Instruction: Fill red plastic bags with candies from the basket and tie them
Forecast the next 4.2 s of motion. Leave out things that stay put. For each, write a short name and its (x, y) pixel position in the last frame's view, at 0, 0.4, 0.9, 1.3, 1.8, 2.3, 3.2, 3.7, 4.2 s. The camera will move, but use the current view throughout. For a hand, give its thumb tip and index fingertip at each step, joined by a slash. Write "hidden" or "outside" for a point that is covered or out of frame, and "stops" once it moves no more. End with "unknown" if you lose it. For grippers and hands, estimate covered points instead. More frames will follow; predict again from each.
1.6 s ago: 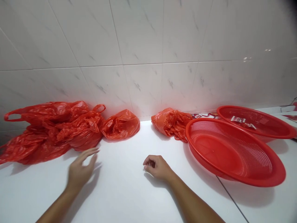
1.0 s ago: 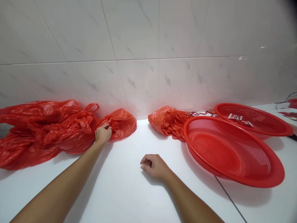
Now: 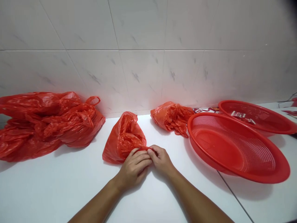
red plastic bag stuffed with spare bags: (123, 139) (122, 129) (117, 127) (113, 123) stops
small red plastic bag: (132, 144) (144, 137) (144, 152) (144, 165) (149, 145) (143, 146) (141, 140) (141, 148) (149, 151)
left hand: (146, 165)/(152, 165) (128, 149)/(128, 143) (128, 149)/(128, 145) (124, 145)/(123, 140) (146, 163)/(142, 141) (127, 154)/(131, 145) (134, 156)/(137, 156) (134, 160)/(137, 165) (133, 160)/(141, 160)
right hand: (148, 151)/(147, 154) (170, 136)/(165, 143) unknown

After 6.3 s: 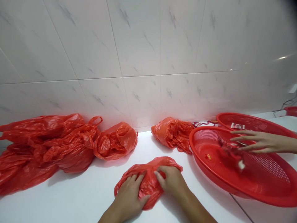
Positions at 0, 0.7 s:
small red plastic bag: (148, 180) (148, 191)
left hand: (145, 195)/(145, 172) (134, 208)/(144, 178)

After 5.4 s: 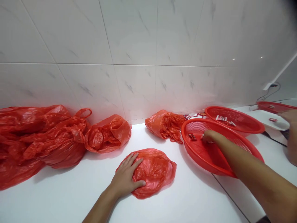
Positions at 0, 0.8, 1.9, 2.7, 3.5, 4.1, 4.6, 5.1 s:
small red plastic bag: (150, 172) (149, 173) (147, 175) (146, 175) (141, 166) (144, 166) (150, 186) (151, 189)
handful of wrapped candies: (204, 138) hidden (148, 172) (149, 170) (139, 164) hidden hidden hidden
left hand: (142, 183)/(142, 159) (143, 188)/(142, 160) (144, 190)/(139, 158) (129, 165)/(119, 174) (101, 159)/(102, 155) (123, 166)/(107, 150) (144, 182)/(143, 158) (147, 190)/(144, 161)

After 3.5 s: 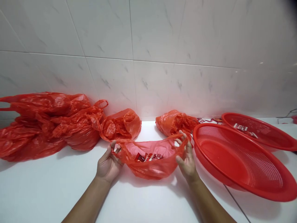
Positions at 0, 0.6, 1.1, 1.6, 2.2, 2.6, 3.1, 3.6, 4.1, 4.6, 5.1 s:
small red plastic bag: (150, 160) (153, 160) (158, 181) (158, 185) (157, 192) (156, 198) (156, 188) (154, 190) (152, 192) (151, 178) (148, 160)
left hand: (114, 147)/(114, 143) (133, 157)/(119, 139) (152, 176)/(153, 153) (154, 184)/(154, 156) (156, 178)/(159, 157) (153, 184)/(162, 160) (153, 173)/(156, 173) (152, 170)/(152, 172) (157, 174)/(154, 170) (143, 156)/(139, 156) (125, 144)/(120, 146)
right hand: (174, 157)/(183, 135) (169, 160)/(184, 136) (166, 156)/(174, 140) (156, 161)/(156, 147) (156, 161)/(154, 167) (149, 180)/(154, 185) (163, 152)/(155, 166) (157, 170)/(156, 181) (156, 173)/(153, 177) (166, 157)/(157, 159) (178, 149)/(172, 157)

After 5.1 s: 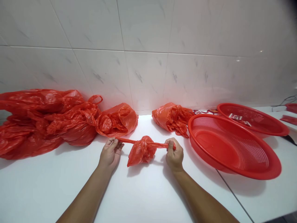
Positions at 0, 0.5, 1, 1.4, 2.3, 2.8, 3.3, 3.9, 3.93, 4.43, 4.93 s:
small red plastic bag: (143, 152) (146, 156) (147, 157) (146, 160) (146, 162) (148, 161) (147, 161) (147, 160) (147, 160) (141, 154) (147, 163)
left hand: (120, 138)/(115, 140) (132, 143)/(140, 147) (139, 152)/(141, 147) (134, 145)/(136, 151) (151, 171)/(151, 149) (142, 164)/(149, 155) (147, 164)/(147, 152) (142, 159)/(146, 157) (141, 159)/(145, 157) (138, 155)/(141, 149) (146, 164)/(150, 156)
right hand: (171, 140)/(166, 147) (167, 140)/(161, 144) (154, 146)/(151, 147) (159, 143)/(158, 148) (148, 153)/(146, 157) (155, 148)/(154, 149) (150, 160)/(147, 162) (150, 158)/(149, 148) (150, 157)/(149, 146) (153, 149)/(152, 140) (150, 160)/(150, 160)

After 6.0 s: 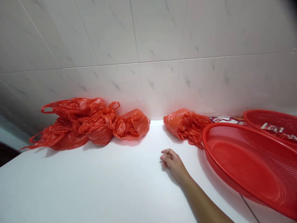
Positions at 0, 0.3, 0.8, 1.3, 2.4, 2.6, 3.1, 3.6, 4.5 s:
crumpled red plastic bag: (120, 127) (120, 127) (120, 127) (120, 127) (161, 156) (158, 155) (157, 152) (154, 148) (156, 152)
right hand: (162, 156)/(162, 154) (161, 158)/(162, 156) (159, 160)/(160, 159) (159, 162)/(158, 162) (169, 148)/(162, 149) (161, 159)/(164, 143) (158, 166)/(159, 166) (190, 142)/(186, 145) (187, 151)/(183, 154)

